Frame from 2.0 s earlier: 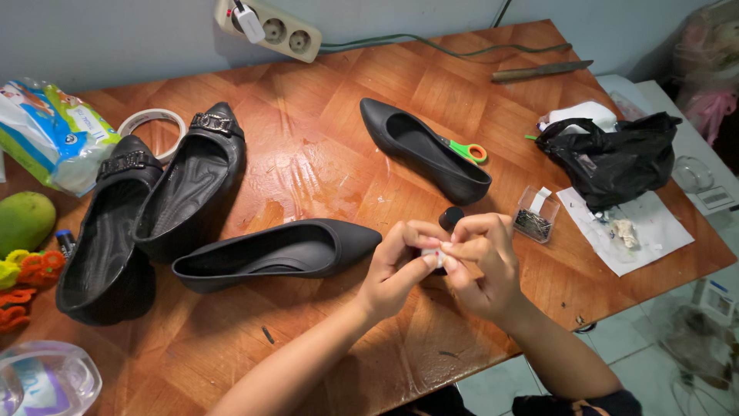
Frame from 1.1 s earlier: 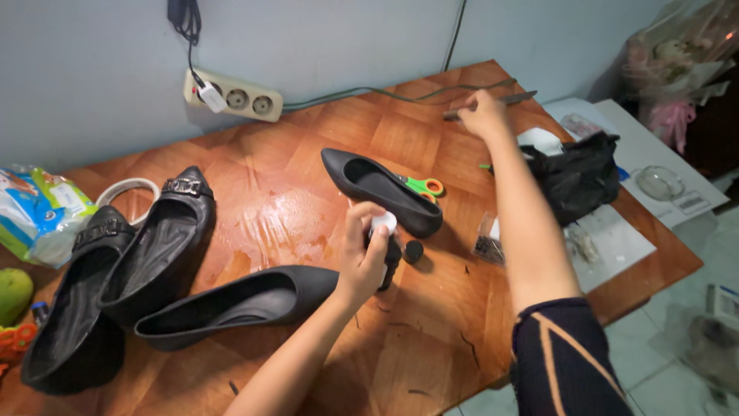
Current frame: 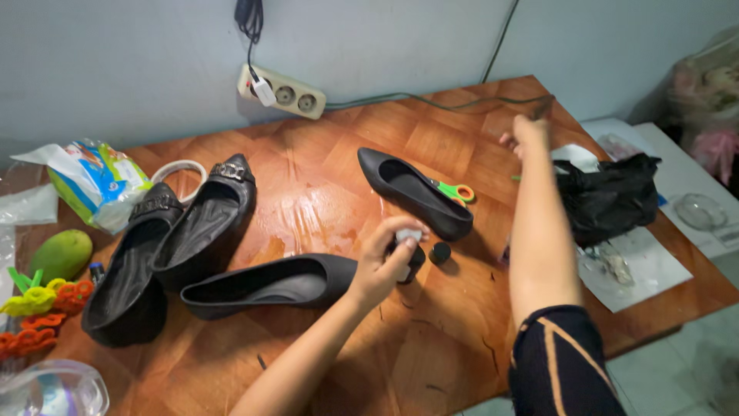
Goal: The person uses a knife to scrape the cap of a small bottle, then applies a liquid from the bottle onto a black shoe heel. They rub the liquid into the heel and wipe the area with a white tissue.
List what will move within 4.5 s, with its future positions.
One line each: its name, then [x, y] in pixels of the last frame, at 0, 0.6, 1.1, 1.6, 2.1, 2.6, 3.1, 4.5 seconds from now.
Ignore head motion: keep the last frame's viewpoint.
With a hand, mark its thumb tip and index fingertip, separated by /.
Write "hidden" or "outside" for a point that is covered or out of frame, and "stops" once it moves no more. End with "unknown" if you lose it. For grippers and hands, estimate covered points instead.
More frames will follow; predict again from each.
kitchen knife with wooden handle: [536, 116] [545, 115] [432, 164] [422, 179] [427, 180] [432, 182] [454, 155] [398, 238]
left hand: [411, 241]/[418, 228] [404, 239]/[414, 230] [401, 241]/[407, 237] [397, 244]/[397, 241] [409, 244]/[401, 239] [407, 239]/[400, 237] [413, 242]/[398, 239] [412, 246]/[399, 238]
right hand: [516, 117]/[513, 125] [561, 160]/[533, 167] [412, 230]/[435, 225] [411, 239]/[417, 231] [415, 232]/[425, 226] [413, 234]/[415, 233] [462, 215]/[451, 213] [415, 251]/[404, 230]

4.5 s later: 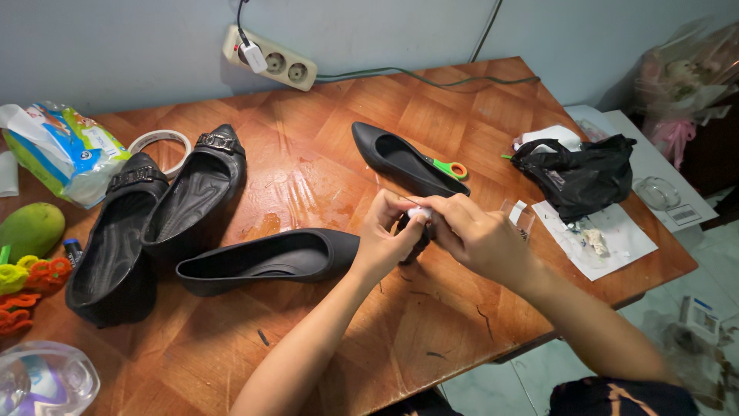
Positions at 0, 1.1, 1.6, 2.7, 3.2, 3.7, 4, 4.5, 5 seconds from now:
kitchen knife with wooden handle: [418, 205] [422, 220] [424, 223] [422, 223] [422, 222] [421, 218] [437, 211] [465, 199] [556, 174]
left hand: [420, 218]/[408, 210] [419, 225]/[407, 213] [423, 227]/[410, 214] [427, 229]/[413, 216] [430, 229]/[430, 206] [429, 229]/[425, 206] [429, 227]/[414, 215] [425, 227]/[411, 214] [424, 225]/[417, 205]
right hand: [430, 219]/[422, 198] [432, 230]/[428, 205] [435, 231]/[429, 204] [438, 228]/[429, 204] [435, 232]/[431, 208] [437, 234]/[430, 207] [440, 227]/[436, 206] [470, 212]/[444, 206] [537, 193]/[539, 193]

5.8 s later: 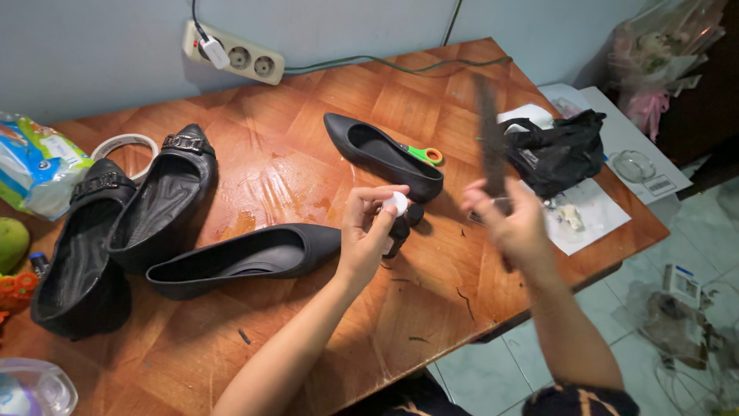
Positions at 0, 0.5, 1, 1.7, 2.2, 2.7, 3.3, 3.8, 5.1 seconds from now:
kitchen knife with wooden handle: [494, 171] [417, 172] [414, 172] [417, 173] [405, 211] [406, 214] [404, 216] [405, 210] [410, 213]
left hand: [391, 209]/[388, 198] [391, 214]/[369, 200] [384, 215]/[368, 204] [397, 211]/[389, 206] stops
right hand: [470, 191]/[472, 187] [399, 203]/[410, 191] [397, 209]/[407, 190] [400, 201]/[410, 181] [409, 221]/[404, 197] stops

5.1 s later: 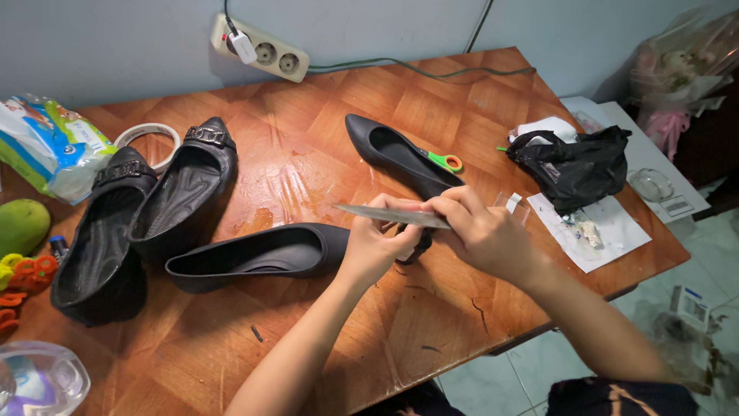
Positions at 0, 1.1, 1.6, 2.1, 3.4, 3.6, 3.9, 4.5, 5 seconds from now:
kitchen knife with wooden handle: [436, 221] [430, 228] [431, 229] [430, 228] [426, 221] [447, 216] [472, 188] [594, 183] [600, 176]
small black bottle with white cap: [415, 240] [413, 245] [414, 246] [414, 245] [413, 242] [418, 238] [421, 231] [439, 209] [447, 211]
left hand: [419, 222]/[414, 214] [410, 227]/[414, 216] [409, 231]/[411, 222] [405, 231]/[412, 219] [415, 226]/[410, 217] [421, 227]/[412, 219] [424, 219]/[413, 212] [439, 193]/[432, 181] [446, 199]/[438, 179]
right hand: [434, 232]/[433, 202] [438, 237]/[430, 210] [438, 238]/[429, 210] [441, 237]/[431, 211] [434, 236]/[429, 210] [438, 229]/[437, 207] [471, 203]/[463, 193] [582, 198]/[586, 203] [581, 191]/[587, 189]

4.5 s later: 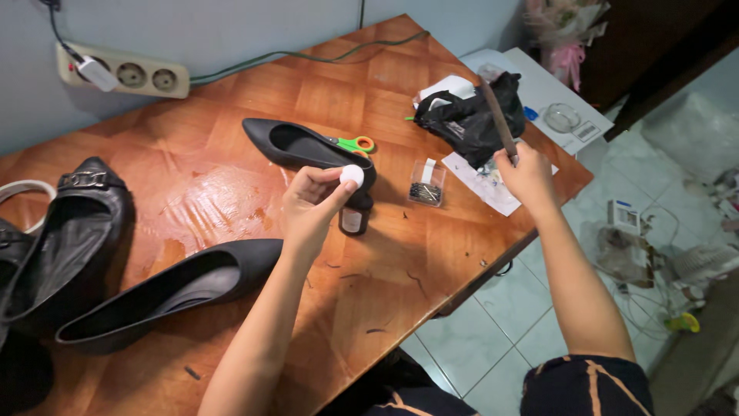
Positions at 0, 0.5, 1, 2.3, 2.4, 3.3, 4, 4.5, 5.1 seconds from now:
kitchen knife with wooden handle: [506, 135] [507, 127] [387, 157] [384, 165] [385, 165] [394, 147] [385, 133] [384, 138] [373, 142]
small black bottle with white cap: [354, 201] [361, 201] [362, 208] [362, 217] [363, 217] [367, 201] [350, 193] [344, 199] [337, 192]
left hand: [350, 185]/[340, 175] [356, 189]/[344, 171] [364, 199]/[352, 184] [351, 210]/[350, 199] [352, 209]/[350, 199] [361, 191]/[361, 174] [368, 204]/[347, 175] [360, 210]/[340, 182] [354, 204]/[328, 181]
right hand: [498, 152]/[504, 156] [494, 147]/[499, 144] [367, 188]/[372, 183] [369, 203]/[372, 201] [369, 204]/[373, 200] [381, 172]/[374, 174] [362, 167]/[364, 165] [357, 171]/[356, 176] [346, 177]/[342, 167]

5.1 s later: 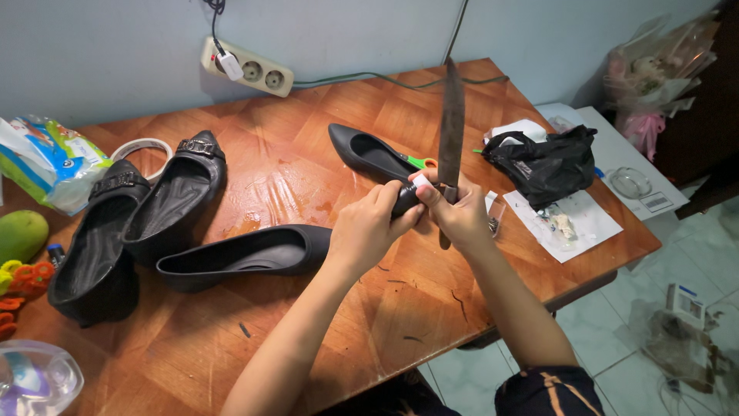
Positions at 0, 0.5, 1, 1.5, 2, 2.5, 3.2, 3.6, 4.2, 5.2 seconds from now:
kitchen knife with wooden handle: [449, 159] [451, 164] [446, 180] [445, 175] [432, 176] [425, 177] [426, 178] [416, 194] [407, 221] [407, 227]
small black bottle with white cap: [406, 198] [408, 198] [410, 195] [407, 202] [397, 223] [396, 226] [390, 228] [388, 230] [391, 233] [393, 239]
left hand: [420, 211]/[401, 186] [420, 211]/[400, 188] [423, 206]/[397, 184] [417, 216]/[406, 185] [395, 224]/[401, 210] [394, 219]/[398, 221] [390, 215]/[390, 206] [384, 218]/[385, 209] [398, 225]/[392, 209] [395, 232]/[394, 215]
right hand: [420, 185]/[415, 177] [418, 187]/[416, 169] [420, 180]/[418, 174] [411, 209]/[420, 178] [407, 206]/[403, 203] [403, 208]/[403, 205] [400, 204]/[402, 203] [406, 201]/[414, 180] [405, 225]/[405, 205] [418, 227]/[407, 208]

